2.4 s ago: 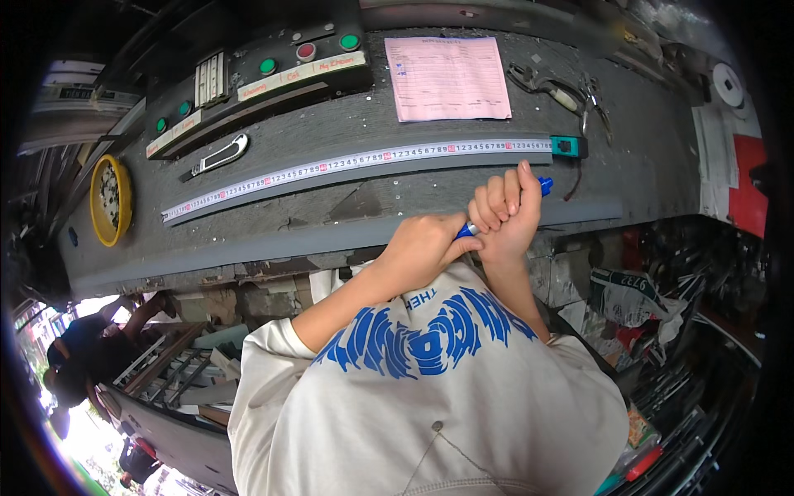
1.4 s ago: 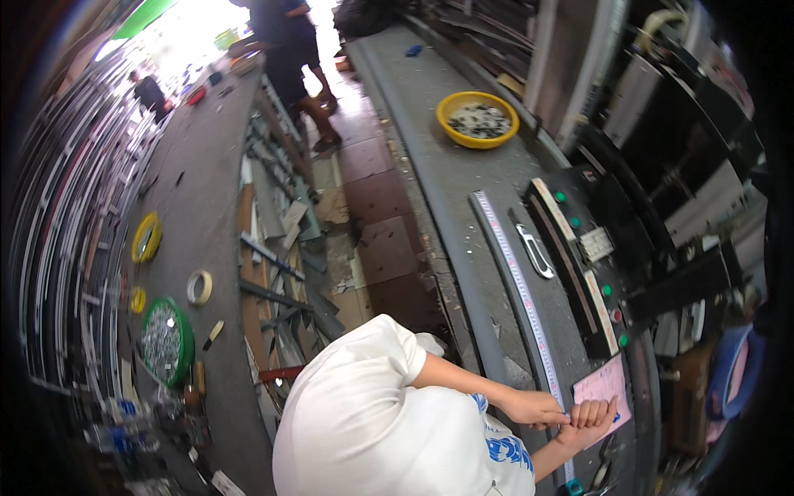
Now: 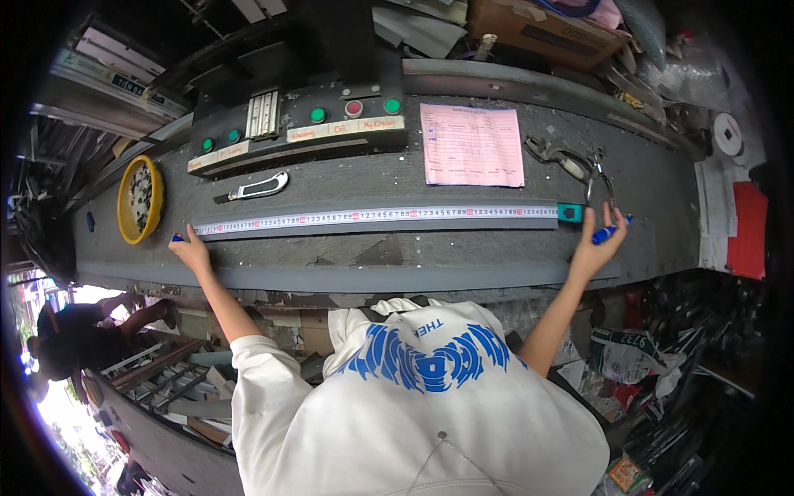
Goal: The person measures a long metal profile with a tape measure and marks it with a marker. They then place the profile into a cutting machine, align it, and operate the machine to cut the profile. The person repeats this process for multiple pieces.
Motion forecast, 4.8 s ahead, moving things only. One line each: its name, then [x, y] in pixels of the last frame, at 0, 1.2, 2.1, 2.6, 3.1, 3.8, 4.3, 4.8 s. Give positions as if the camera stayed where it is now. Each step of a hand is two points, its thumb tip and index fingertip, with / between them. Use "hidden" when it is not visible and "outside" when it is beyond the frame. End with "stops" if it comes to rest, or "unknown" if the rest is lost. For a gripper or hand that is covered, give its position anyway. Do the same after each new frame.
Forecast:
blue marker pen: [608, 232] [129, 273] [74, 284] [61, 275] [44, 264] [30, 243] [26, 250] [30, 270]
blue marker cap: [177, 238] [183, 385] [116, 324] [62, 279] [45, 267] hidden hidden [31, 259]
black smartphone: hidden hidden hidden [56, 254] [56, 254] [56, 254] [61, 252] [36, 282]
left hand: [187, 225]/[178, 236] [176, 380]/[181, 381] [112, 319]/[117, 322] [58, 285]/[70, 278] [38, 271]/[48, 265] [60, 255]/[56, 261] [64, 252]/[61, 259] [38, 291]/[38, 279]
right hand: [592, 210]/[616, 209] [129, 278]/[119, 265] [80, 287]/[67, 283] [64, 280]/[60, 269] [46, 268]/[45, 261] [28, 246]/[27, 247] unknown

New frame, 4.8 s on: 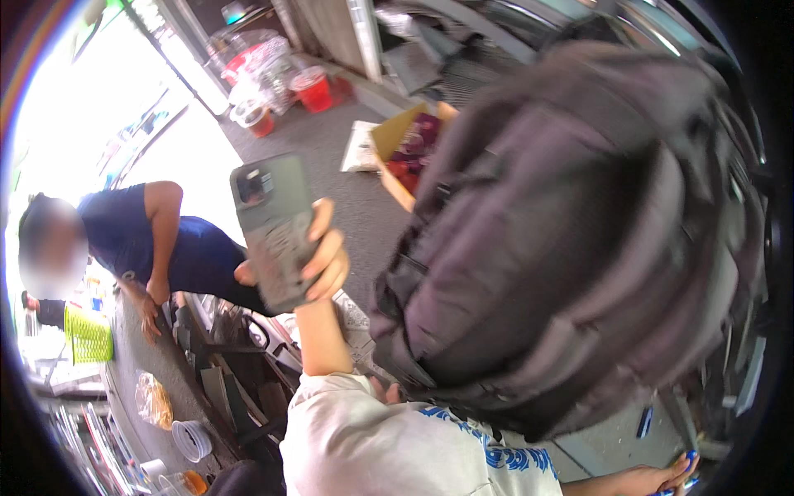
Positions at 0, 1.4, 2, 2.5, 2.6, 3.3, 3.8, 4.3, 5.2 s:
black smartphone: [277, 232] outside hidden [686, 475] [687, 473] [686, 488] [686, 486] [686, 487] hidden
left hand: [241, 271]/[308, 237] outside unknown

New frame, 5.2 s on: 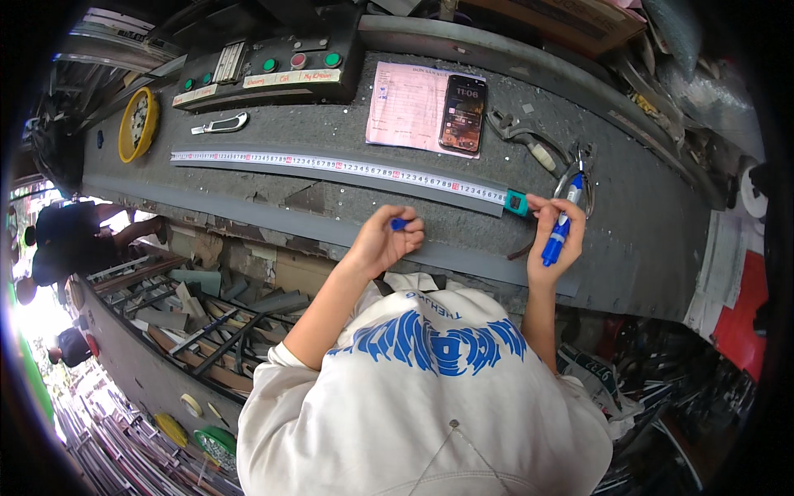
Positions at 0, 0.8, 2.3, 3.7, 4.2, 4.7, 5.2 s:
blue marker pen: [563, 221] [561, 203] [549, 209] [463, 204] stops
teal tape measure: [520, 203] [533, 202] [523, 207] [523, 213] [517, 228] stops
left hand: [400, 199]/[408, 216] [224, 150]/[200, 153] [204, 140]/[184, 156] [410, 194]/[406, 188] stops
right hand: [541, 207]/[553, 200] [525, 187]/[562, 181] [510, 198]/[554, 185] [436, 181]/[450, 192] stops

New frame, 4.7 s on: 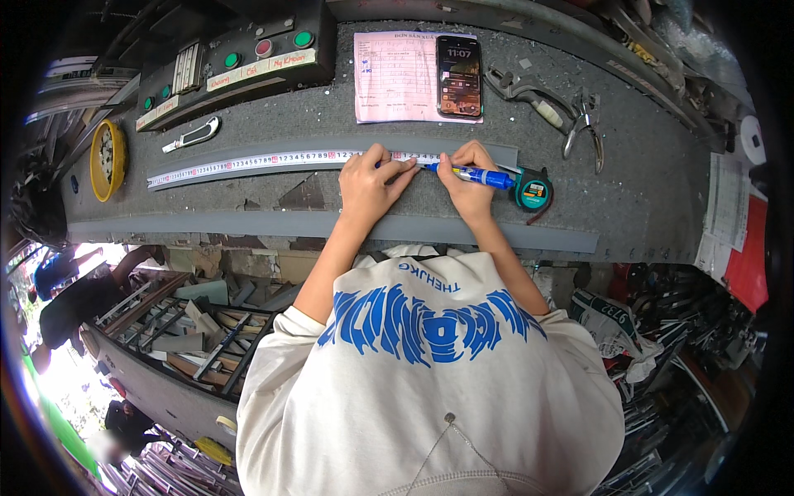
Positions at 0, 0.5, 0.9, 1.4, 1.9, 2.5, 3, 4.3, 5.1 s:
blue marker pen: [474, 175] [474, 174] [474, 174] [477, 174] [489, 183] [471, 191] [472, 191] [533, 187] [522, 127]
right hand: [440, 156]/[458, 167] [440, 156]/[457, 167] [440, 156]/[457, 165] [443, 154]/[459, 166] [460, 164]/[472, 168] [443, 172]/[458, 177] [442, 171]/[458, 176] [500, 189]/[538, 159] [519, 161]/[544, 130]

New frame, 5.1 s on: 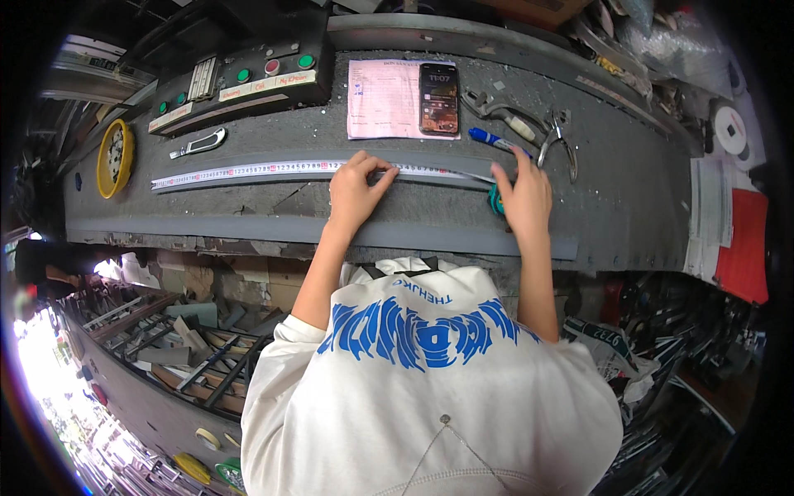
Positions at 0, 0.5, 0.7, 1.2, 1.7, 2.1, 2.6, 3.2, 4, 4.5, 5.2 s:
teal tape measure: [498, 198] [505, 195] [501, 192] [498, 206] [399, 248] [379, 263] [527, 289] [260, 226] [350, 237] [605, 251] [593, 252]
left hand: [393, 172]/[386, 169] [390, 174]/[382, 168] [385, 174]/[378, 166] [403, 127]/[392, 110] [270, 244]/[280, 219] [270, 244]/[286, 220] [129, 244]/[132, 227] [120, 218]/[120, 213] [128, 226]/[123, 229] [205, 185]/[188, 181] [282, 172]/[267, 154]
right hand: [496, 174]/[518, 145] [495, 212]/[495, 177] [486, 209]/[488, 177] [488, 223]/[487, 199] [403, 248]/[399, 232] [380, 274]/[371, 249] [560, 262]/[546, 246] [258, 227]/[266, 222] [316, 252]/[335, 232] [596, 254]/[597, 241] [589, 243]/[588, 236]

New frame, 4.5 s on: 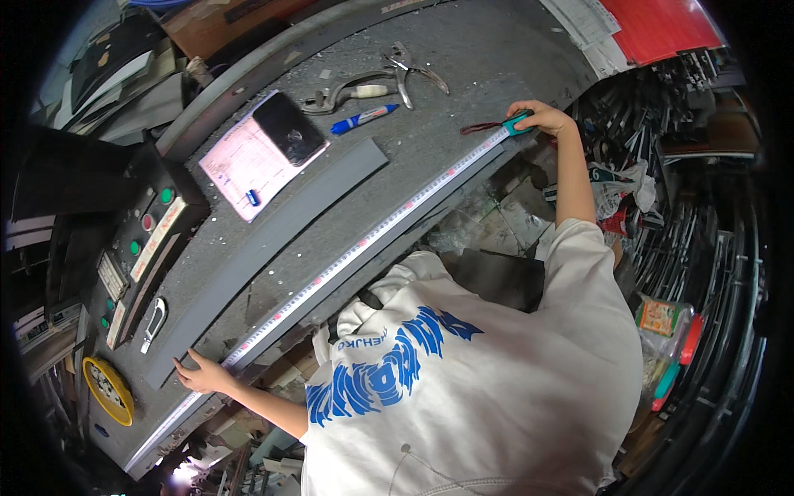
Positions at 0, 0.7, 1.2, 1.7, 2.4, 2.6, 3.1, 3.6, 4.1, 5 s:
blue marker pen: [362, 119] [362, 119] [362, 119] [357, 119] [467, 159] [463, 168] [499, 162] [456, 207] [434, 226] [430, 227]
blue marker cap: [253, 197] [253, 197] [253, 197] [249, 196] [302, 293] [327, 296] hidden hidden hidden hidden
left hand: [186, 350]/[172, 359] [227, 290]/[205, 288] [245, 261]/[231, 253] [254, 191]/[239, 191] [286, 274]/[305, 275] [320, 275]/[326, 263] [352, 257]/[348, 251] [389, 269]/[378, 265] [391, 247]/[386, 238] [386, 245]/[387, 238]
right hand: [515, 129]/[507, 119] [501, 126]/[496, 121] [505, 107]/[502, 101] [377, 119]/[369, 108] [475, 135]/[453, 142] [470, 149]/[440, 157] [476, 146]/[480, 149] [419, 204]/[427, 199] [400, 225]/[412, 223] [398, 225]/[411, 225]

